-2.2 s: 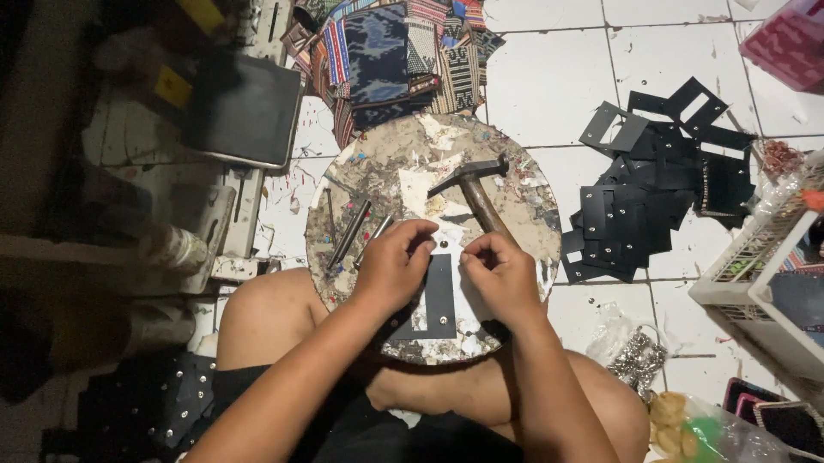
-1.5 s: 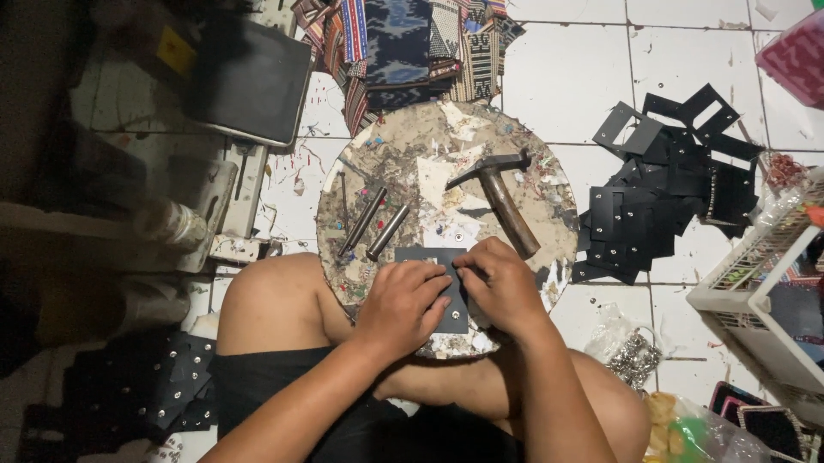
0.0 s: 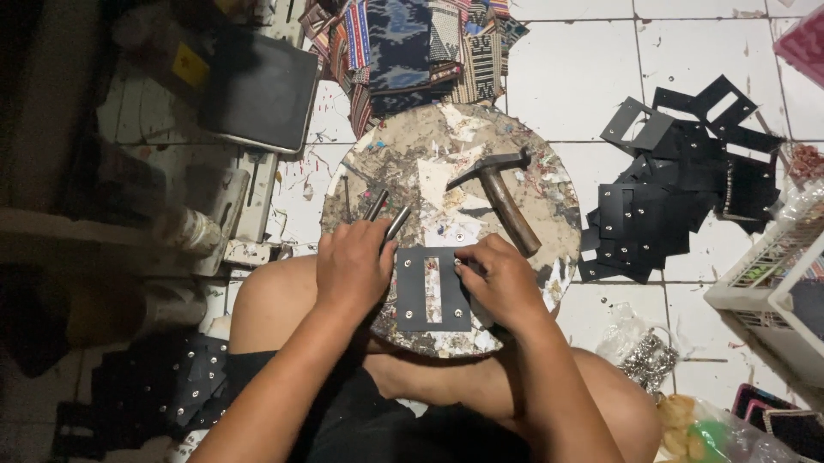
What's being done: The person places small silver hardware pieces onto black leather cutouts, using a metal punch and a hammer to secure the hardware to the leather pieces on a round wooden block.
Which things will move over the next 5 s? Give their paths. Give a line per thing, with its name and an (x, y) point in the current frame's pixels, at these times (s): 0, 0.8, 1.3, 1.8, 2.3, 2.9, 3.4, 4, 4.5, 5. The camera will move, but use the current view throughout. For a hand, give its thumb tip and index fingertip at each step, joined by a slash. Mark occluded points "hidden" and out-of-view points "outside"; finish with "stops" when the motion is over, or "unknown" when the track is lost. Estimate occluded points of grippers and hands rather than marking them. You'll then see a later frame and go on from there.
black slotted leather cutout: (433, 289) (442, 297) (442, 297) (446, 291) (449, 291) (451, 291) (451, 293) (450, 301) stops
thick metal punch: (391, 230) (418, 279) (433, 258) (444, 254) (447, 251) (448, 250) (455, 257) (461, 257) stops
wooden-handled hammer: (500, 197) (500, 197) (500, 197) (500, 197) (500, 197) (500, 197) (500, 197) (499, 196) (536, 274) (494, 278)
left hand: (391, 247)/(387, 224) (399, 276)/(418, 267) (437, 268)/(442, 248) (450, 264)/(455, 247) (451, 260)/(456, 244) (453, 257)/(458, 241) (458, 263)/(459, 259) (453, 266)/(458, 255) (451, 269)/(455, 262) (449, 269)/(453, 263)
right hand: (461, 270)/(458, 256) (455, 293)/(458, 243) (456, 281)/(454, 261) (470, 276)/(470, 262) (472, 276)/(470, 262) (474, 276)/(473, 260) (473, 276)/(473, 259) (491, 224)/(515, 208) (527, 307)/(536, 313) (486, 319)/(510, 338)

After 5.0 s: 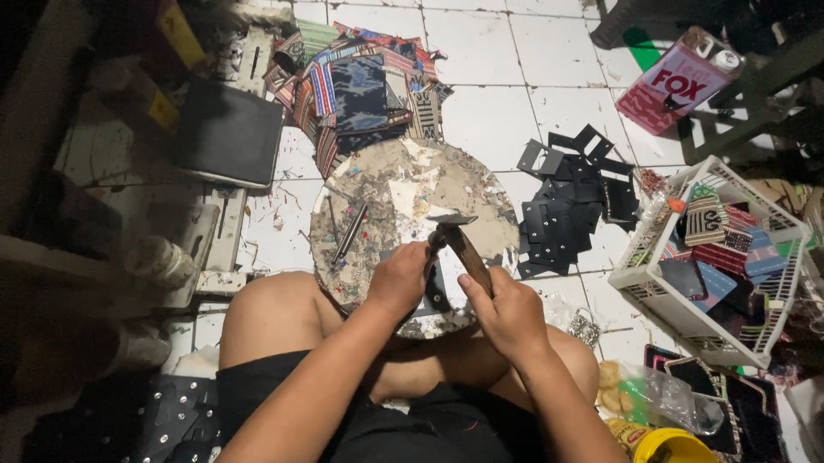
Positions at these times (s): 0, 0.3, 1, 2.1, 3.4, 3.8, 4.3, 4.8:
black slotted leather cutout: (430, 286) (430, 286) (430, 286) (430, 286) (443, 349) (457, 352) (447, 335) (419, 319)
thick metal punch: (434, 247) (434, 248) (437, 248) (423, 244) (364, 269) (398, 300) (380, 302) (366, 307)
wooden-handled hammer: (466, 252) (472, 252) (474, 250) (487, 214) (494, 233) stops
left hand: (425, 260)/(427, 256) (428, 262)/(429, 255) (431, 260)/(432, 252) (432, 256)/(424, 254) (393, 265)/(389, 286) (434, 310)/(410, 312) (415, 318)/(396, 316) (409, 315)/(388, 321)
right hand: (467, 278)/(484, 295) (467, 281)/(488, 291) (472, 278)/(494, 292) (481, 240)/(497, 229) (452, 328)/(445, 329) (475, 335)/(469, 330) (477, 314)/(473, 313) (439, 338)/(435, 325)

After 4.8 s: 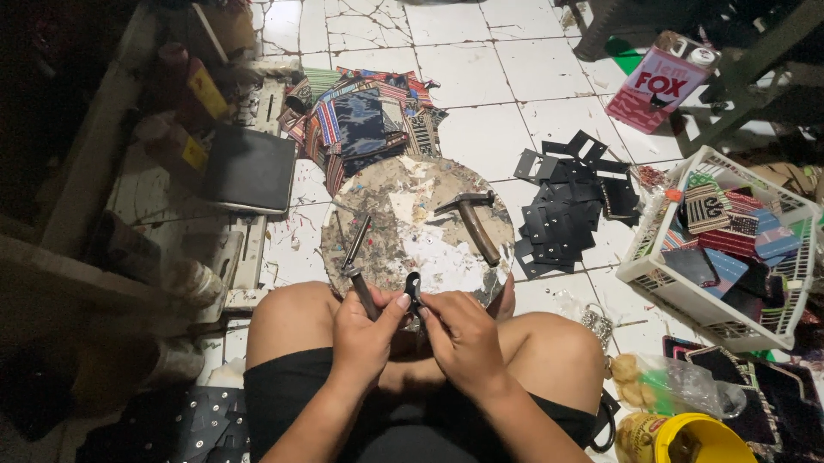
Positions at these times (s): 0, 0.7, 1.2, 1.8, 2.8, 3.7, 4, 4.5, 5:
black slotted leather cutout: (412, 302) (419, 314) (410, 320) (392, 308) (386, 315) (386, 313) (391, 305) (390, 313) (356, 323)
thick metal punch: (363, 293) (367, 308) (360, 302) (319, 295) (312, 300) (315, 297) (324, 298) (327, 304) (323, 318)
left hand: (402, 298)/(384, 305) (408, 316)/(381, 320) (402, 306)/(377, 311) (364, 293)/(340, 301) (359, 298)/(333, 305) (361, 294)/(338, 302) (368, 299)/(344, 302) (375, 307)/(349, 311) (369, 322)/(356, 303)
right hand: (425, 310)/(420, 299) (424, 319)/(423, 317) (410, 339)/(422, 298) (411, 337)/(420, 325) (412, 333)/(419, 333) (408, 334)/(412, 329) (414, 330)/(418, 330) (405, 341)/(408, 340) (381, 350)/(376, 337)

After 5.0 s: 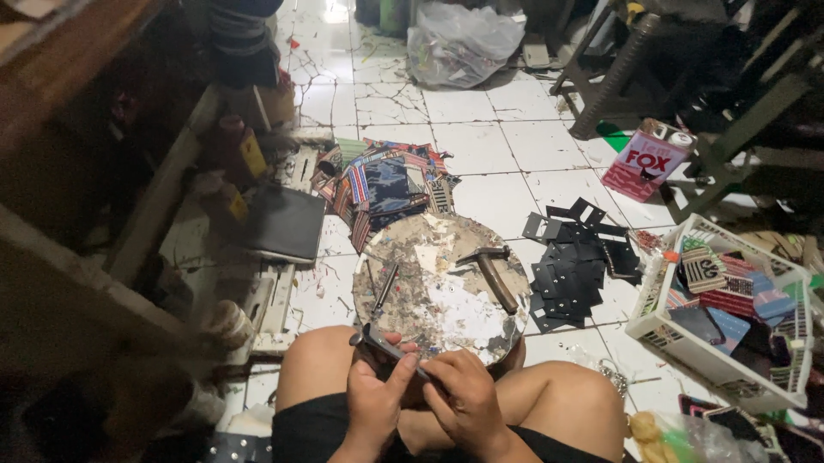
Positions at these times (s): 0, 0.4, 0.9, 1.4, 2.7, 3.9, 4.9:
black slotted leather cutout: (397, 358) (381, 378) (341, 400) (346, 393) (419, 347) (435, 332) (433, 377)
thick metal punch: (367, 352) (346, 379) (308, 405) (320, 401) (382, 312) (404, 298) (432, 354)
left hand: (410, 357)/(396, 339) (391, 397)/(381, 352) (358, 429)/(357, 382) (360, 410)/(346, 406) (400, 343)/(383, 350) (417, 327)/(407, 332) (431, 390)/(424, 388)
right hand: (427, 378)/(423, 366) (398, 417)/(401, 390) (367, 427)/(363, 406) (377, 419)/(369, 408) (446, 353)/(432, 343) (459, 337)/(446, 336) (436, 384)/(429, 357)

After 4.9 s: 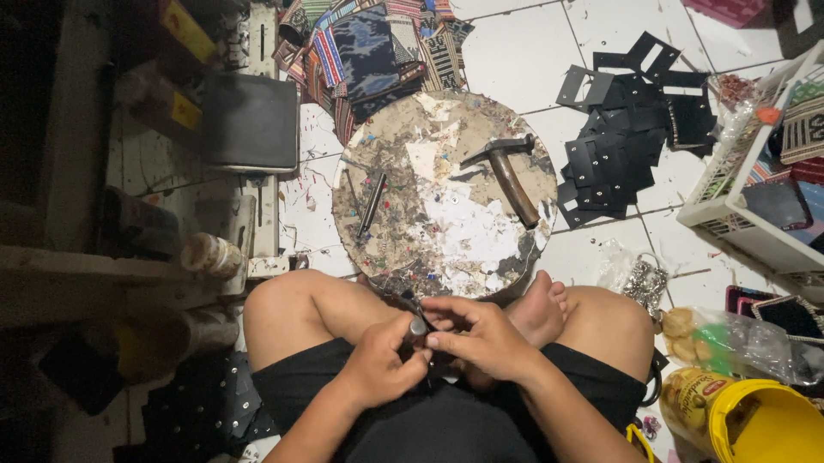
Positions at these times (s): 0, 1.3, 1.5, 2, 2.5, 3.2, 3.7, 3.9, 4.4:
black slotted leather cutout: (427, 332) (431, 251) (437, 242) (439, 237) (439, 235) (440, 238) (460, 241) (458, 238) (458, 234)
thick metal punch: (415, 333) (387, 266) (383, 266) (408, 193) stops
thin metal punch: (373, 202) (373, 202) (373, 202) (373, 202) (373, 202) (368, 195) (441, 211) (457, 220) (457, 229)
left hand: (425, 350)/(416, 349) (410, 262)/(408, 279) (400, 265)/(393, 278) (411, 204)/(402, 191) (353, 200)/(351, 196) (367, 212)/(361, 215) (454, 227)/(457, 216) (465, 228)/(470, 219) (468, 234)/(471, 225)
right hand: (432, 340)/(424, 305) (471, 250)/(476, 232) (477, 234)/(480, 219) (469, 245)/(480, 233) (470, 244)/(479, 232) (470, 245)/(482, 233) stops

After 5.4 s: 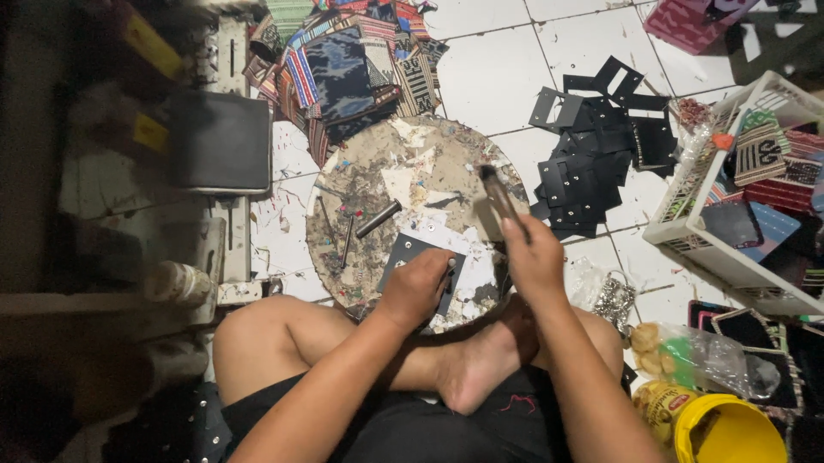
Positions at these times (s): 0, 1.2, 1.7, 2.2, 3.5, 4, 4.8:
black slotted leather cutout: (422, 271) (422, 271) (422, 283) (474, 274) (403, 411) outside (397, 443)
thin metal punch: (449, 264) (412, 240) (371, 257) stops
wooden-handled hammer: (500, 202) (514, 252) (498, 229) stops
left hand: (449, 268)/(453, 257) (426, 255)/(424, 252) (381, 280)/(363, 266) (382, 292)/(378, 274) (398, 374)/(400, 347) (396, 438)/(401, 412) (403, 397)/(398, 385)
right hand: (504, 220)/(508, 219) (512, 275)/(518, 280) (448, 267)/(453, 252) (484, 281)/(488, 261) (424, 411)/(413, 363) (434, 419)/(411, 407) (417, 418)/(415, 376)

